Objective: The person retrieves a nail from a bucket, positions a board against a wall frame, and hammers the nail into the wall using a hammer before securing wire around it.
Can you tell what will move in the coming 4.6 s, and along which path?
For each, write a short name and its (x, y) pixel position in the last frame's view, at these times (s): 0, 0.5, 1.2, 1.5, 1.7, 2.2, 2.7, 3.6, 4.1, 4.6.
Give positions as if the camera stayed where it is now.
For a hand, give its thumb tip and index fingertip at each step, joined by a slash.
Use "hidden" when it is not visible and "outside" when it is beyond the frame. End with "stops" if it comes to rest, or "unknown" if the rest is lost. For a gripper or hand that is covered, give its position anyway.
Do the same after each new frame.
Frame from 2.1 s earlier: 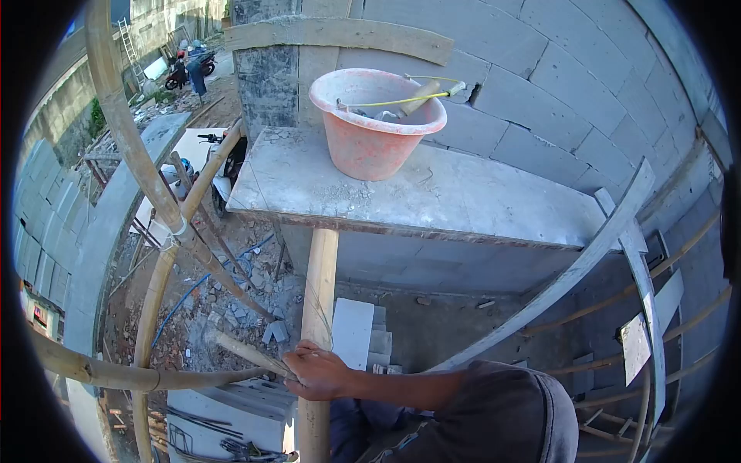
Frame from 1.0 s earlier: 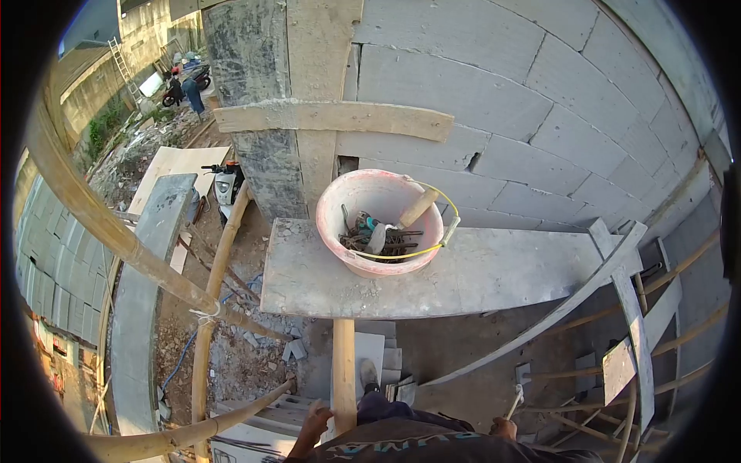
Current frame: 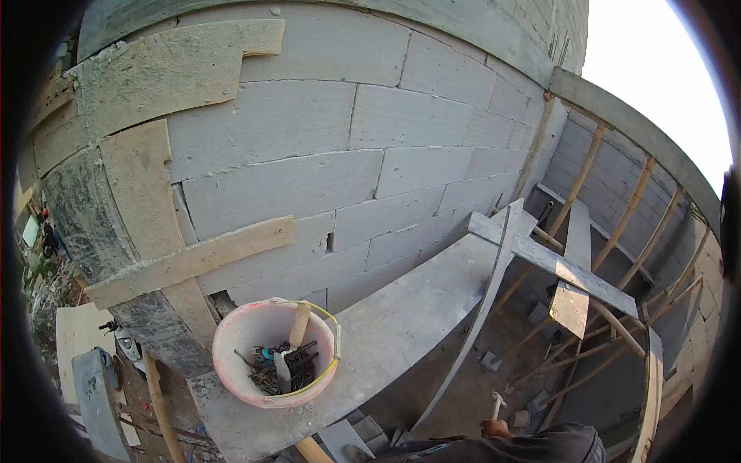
claw hammer with wooden handle: (497, 409) (533, 390) (472, 273) (354, 255) (299, 266) (260, 293) (260, 292) (256, 292) (304, 279) (360, 296)
thin tie wire: hidden hidden hidden (353, 271) (296, 276) (257, 284) (247, 287) (251, 284) (277, 271) hidden
trowel with wooden handle: (291, 346) (291, 346) (291, 346) (291, 346) (291, 346) (291, 346) (291, 346) (291, 346) (291, 346) (312, 362)
left hand: (347, 440)/(325, 437) (342, 444)/(317, 438) outside outside outside outside outside (327, 458)/outside (285, 336)/(261, 328) (318, 359)/(312, 352)
right hand: (480, 423)/(479, 423) (514, 398)/(515, 402) (484, 307)/(488, 304) (390, 283)/(393, 274) (340, 281)/(345, 270) (282, 299)/(287, 289) (282, 305)/(284, 298) (280, 308)/(283, 301) (329, 291)/(334, 287) (380, 311)/(386, 308)

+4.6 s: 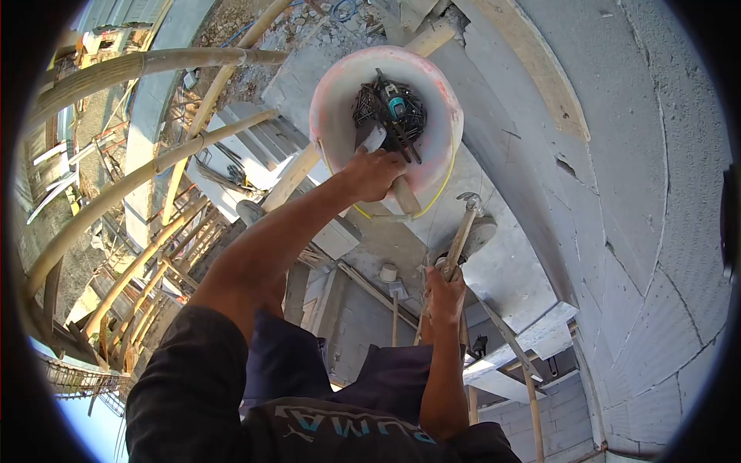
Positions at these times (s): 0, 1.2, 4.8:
trowel with wooden handle: (388, 171) (371, 147) (371, 147)
left hand: (389, 183)/(400, 171) (428, 116)/(428, 114) unknown

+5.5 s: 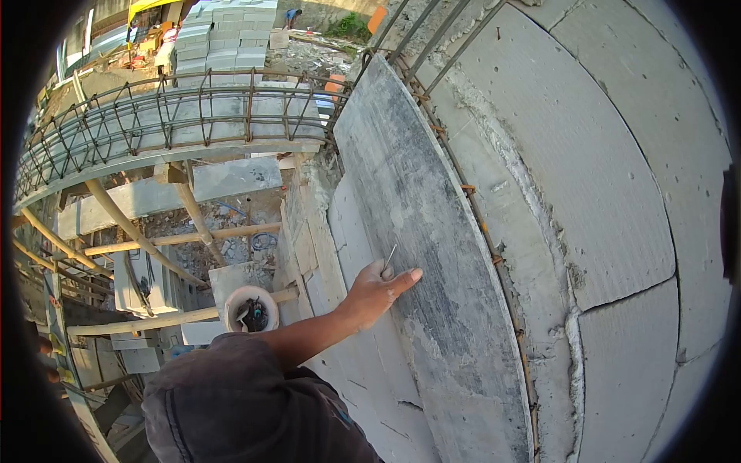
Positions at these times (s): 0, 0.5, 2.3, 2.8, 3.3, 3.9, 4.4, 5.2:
long weathered gray board: hidden (433, 272) hidden hidden outside (372, 281) (408, 284) (431, 270)

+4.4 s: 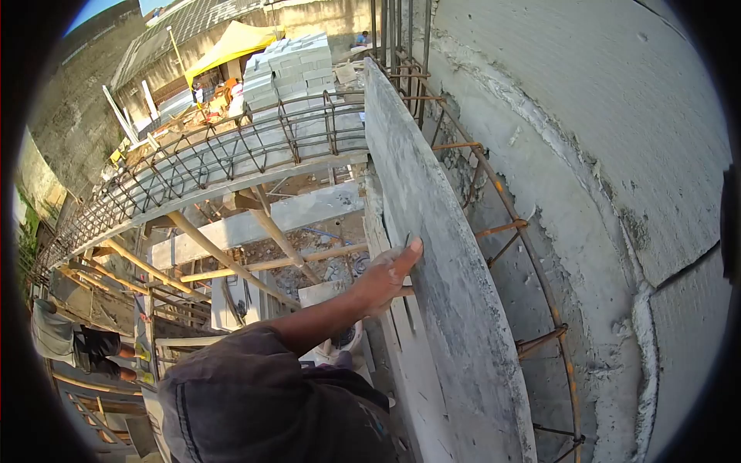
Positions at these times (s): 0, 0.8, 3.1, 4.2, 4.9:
claw hammer with wooden handle: hidden hidden hidden (322, 174) (316, 202)
long weathered gray board: (452, 278) (482, 260) (502, 252) (446, 266) (446, 266)
steel nail: hidden (402, 242) (371, 207) (372, 202) (369, 210)
left hand: (415, 241)/(422, 254) (418, 239)/(417, 268) (360, 204)/(376, 199) (368, 200)/(375, 191) (363, 203)/(376, 196)

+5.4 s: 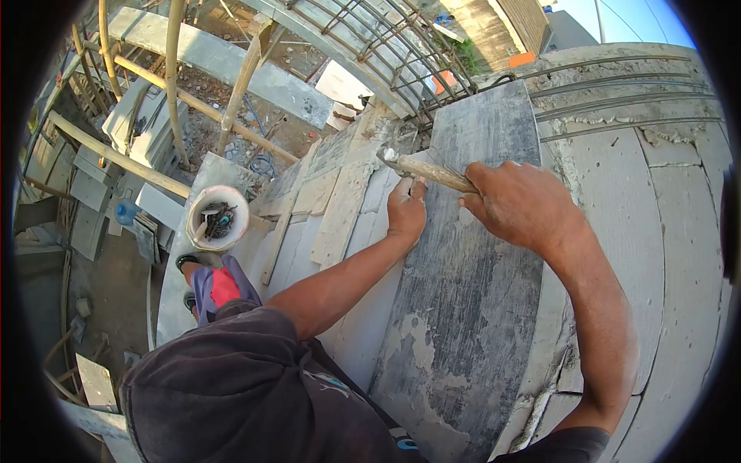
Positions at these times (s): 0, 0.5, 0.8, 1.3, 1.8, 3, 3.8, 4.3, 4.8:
claw hammer with wooden handle: (434, 174) (413, 156) (431, 173) (421, 151) (413, 121) (438, 184) (408, 166) (432, 188) (428, 169)
steel nail: (413, 183) (414, 179) (415, 184) (416, 181) (416, 181) (395, 191) stops
left hand: (422, 177)/(429, 180) (423, 179)/(430, 179) (426, 177)/(430, 175) (425, 181)/(428, 179) (425, 180)/(427, 179) (401, 193)/(393, 181) (402, 192)/(395, 180) (404, 192)/(396, 184) (400, 192)/(395, 187)
right hand: (474, 200)/(489, 190) (456, 190)/(470, 174) (468, 195)/(483, 182) (465, 181)/(480, 168) (463, 170)/(480, 154) (471, 205)/(487, 195) (459, 194)/(474, 181) (464, 204)/(479, 190) (466, 190)/(478, 181)

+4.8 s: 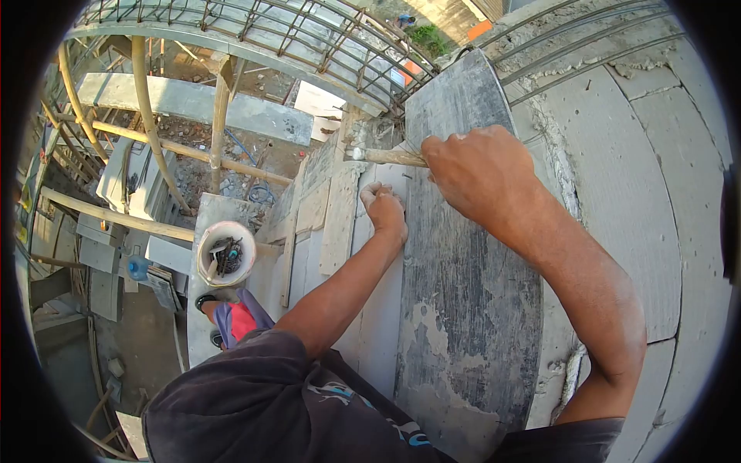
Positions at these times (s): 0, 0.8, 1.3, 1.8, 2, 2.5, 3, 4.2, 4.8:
claw hammer with wooden handle: (394, 157) (391, 155) (369, 149) (414, 174) (410, 156) (385, 164) (376, 237) (319, 248) (153, 223)
thin tie wire: hidden hidden hidden hidden hidden (415, 169) (435, 236) (568, 288) (555, 267)
left hand: (386, 187)/(380, 184) (385, 186)/(379, 182) (383, 186)/(378, 182) (381, 187)/(379, 181) (379, 184)/(379, 181) (406, 223)/(396, 203) (412, 209)/(473, 213) (296, 177)/(310, 225) (135, 182)/(137, 223)
right hand: (436, 168)/(446, 157) (449, 172)/(452, 169) (439, 167)/(445, 170) (443, 180)/(454, 176) (452, 175)/(466, 166) (457, 213)/(467, 193) (453, 276)/(471, 250) (623, 239)/(615, 229) (672, 199)/(662, 184)

